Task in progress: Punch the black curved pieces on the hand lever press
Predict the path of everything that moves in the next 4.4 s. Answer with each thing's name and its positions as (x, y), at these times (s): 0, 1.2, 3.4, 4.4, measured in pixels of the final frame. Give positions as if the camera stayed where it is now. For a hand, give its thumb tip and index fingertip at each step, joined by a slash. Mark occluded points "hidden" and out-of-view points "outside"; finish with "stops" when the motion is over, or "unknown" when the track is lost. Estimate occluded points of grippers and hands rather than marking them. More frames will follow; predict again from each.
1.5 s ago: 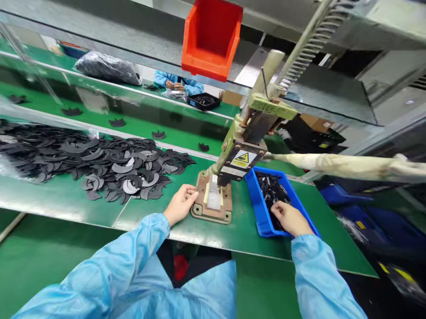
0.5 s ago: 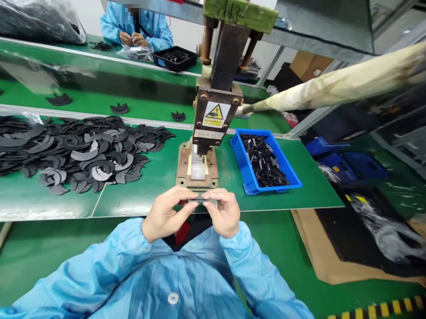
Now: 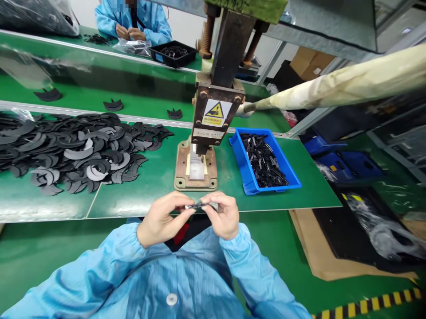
tape-wrapped press lever: (329, 87) (329, 87) (253, 146) (254, 151)
thin black strip: (200, 205) (185, 200) hidden hidden
left hand: (190, 211)/(194, 205) (183, 197)/(184, 188) (151, 131)/(155, 123) (192, 154)/(183, 156)
right hand: (204, 208)/(213, 199) (184, 210)/(190, 204) (248, 198)/(248, 203) (246, 199)/(247, 202)

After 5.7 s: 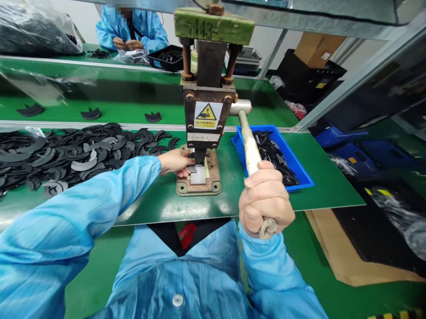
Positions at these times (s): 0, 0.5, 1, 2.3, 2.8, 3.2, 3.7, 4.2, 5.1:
tape-wrapped press lever: (252, 152) (251, 150) hidden (248, 149) (246, 150) (255, 136) (330, 75) stops
thin black strip: hidden hidden hidden hidden hidden hidden (195, 183) (199, 197) hidden
black curved piece: (192, 166) (197, 165) (197, 165) (197, 165) (197, 165) (197, 165) (201, 183) (198, 191) (177, 170)
black curved piece: hidden hidden (181, 144) (187, 160) (188, 160) (188, 161) (182, 183) (182, 192) (168, 175)
left hand: (200, 164)/(194, 163) (178, 147)/(176, 147) (178, 149)/(177, 143) (193, 163)/(185, 162) (194, 164)/(186, 163) (195, 164)/(188, 164) (188, 182)/(177, 185) (191, 193)/(180, 194) (173, 169)/(165, 178)

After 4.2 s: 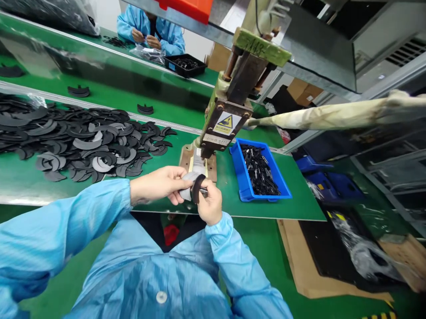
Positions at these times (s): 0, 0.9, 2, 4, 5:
black curved piece: (197, 187) (180, 165) hidden hidden (194, 116)
black curved piece: (188, 183) (177, 167) hidden hidden (193, 119)
thin black strip: hidden hidden hidden (273, 177) (193, 202)
left hand: (199, 184)/(186, 185) (183, 162)/(172, 169) unknown
right hand: (196, 189)/(194, 187) (205, 191)/(204, 180) (264, 175)/(261, 172) (277, 176)/(274, 174) (198, 204)/(200, 198)

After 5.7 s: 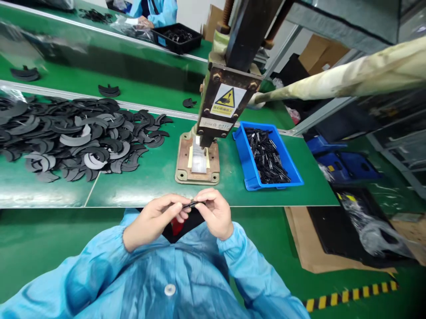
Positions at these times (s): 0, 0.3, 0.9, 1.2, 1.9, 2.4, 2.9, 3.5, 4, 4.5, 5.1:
tape-wrapped press lever: (333, 80) (333, 80) (323, 112) (270, 141) (267, 143) (267, 145) (268, 145) (268, 146) (267, 143) stops
thin black strip: (191, 204) (183, 197) (200, 152) hidden hidden hidden hidden hidden hidden hidden hidden
black curved piece: hidden hidden hidden hidden (170, 124) (172, 137) (194, 151) (194, 151) (199, 152) stops
left hand: (182, 204)/(188, 204) (190, 199)/(190, 190) (195, 153)/(199, 154) (196, 154)/(200, 155) (170, 129)/(169, 121) (182, 129)/(171, 137) (199, 147)/(192, 149) (202, 151)/(196, 149) (193, 148)/(190, 151) (175, 134)/(181, 126) (171, 136)/(182, 128)
right hand: (197, 206)/(197, 200) (208, 196)/(204, 187) unknown

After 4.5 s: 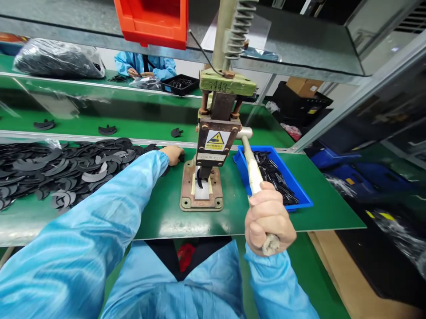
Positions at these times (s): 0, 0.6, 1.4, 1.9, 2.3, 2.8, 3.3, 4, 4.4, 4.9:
tape-wrapped press lever: (254, 173) (253, 172) (253, 171) (253, 173) (251, 174) (248, 173) (247, 172) (320, 123) stops
black curved piece: (199, 179) (199, 179) (199, 179) (199, 179) (199, 179) (199, 179) (199, 179) (201, 192) (206, 208) (189, 208)
black curved piece: (182, 157) (179, 160) (182, 158) (177, 162) (191, 174) (193, 176) (193, 176) (185, 195) (191, 206) (192, 212)
left hand: (178, 163)/(184, 155) (174, 166)/(184, 157) (175, 165)/(187, 158) (183, 162)/(176, 161) (196, 176)/(189, 178) (196, 177)/(188, 179) (199, 176)/(193, 179) (187, 193)/(180, 200) (195, 206)/(187, 211) (185, 204)/(177, 206)
right hand: (250, 221)/(253, 227) (251, 222)/(251, 227) (252, 222)/(251, 227) (251, 223)/(252, 227) (251, 220)/(253, 227) (253, 220)/(255, 226) (254, 220)/(258, 226) (204, 199)/(207, 188) (192, 211)/(195, 210) (193, 216)/(190, 212)

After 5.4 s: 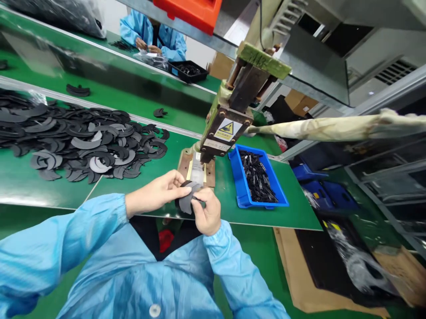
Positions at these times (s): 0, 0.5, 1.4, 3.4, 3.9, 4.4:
black curved piece: (184, 192) (180, 144) (186, 122) stops
black curved piece: (189, 198) (180, 148) (186, 124) stops
thin black strip: hidden hidden hidden (135, 299) (107, 302) (107, 299)
left hand: (191, 189)/(182, 191) (183, 138)/(177, 141) (181, 163)/(180, 158) outside outside unknown
right hand: (193, 201)/(191, 197) (224, 190)/(225, 184) (230, 193)/(227, 190) (157, 305)/(152, 297) (112, 312)/(110, 306) (116, 299)/(115, 292)

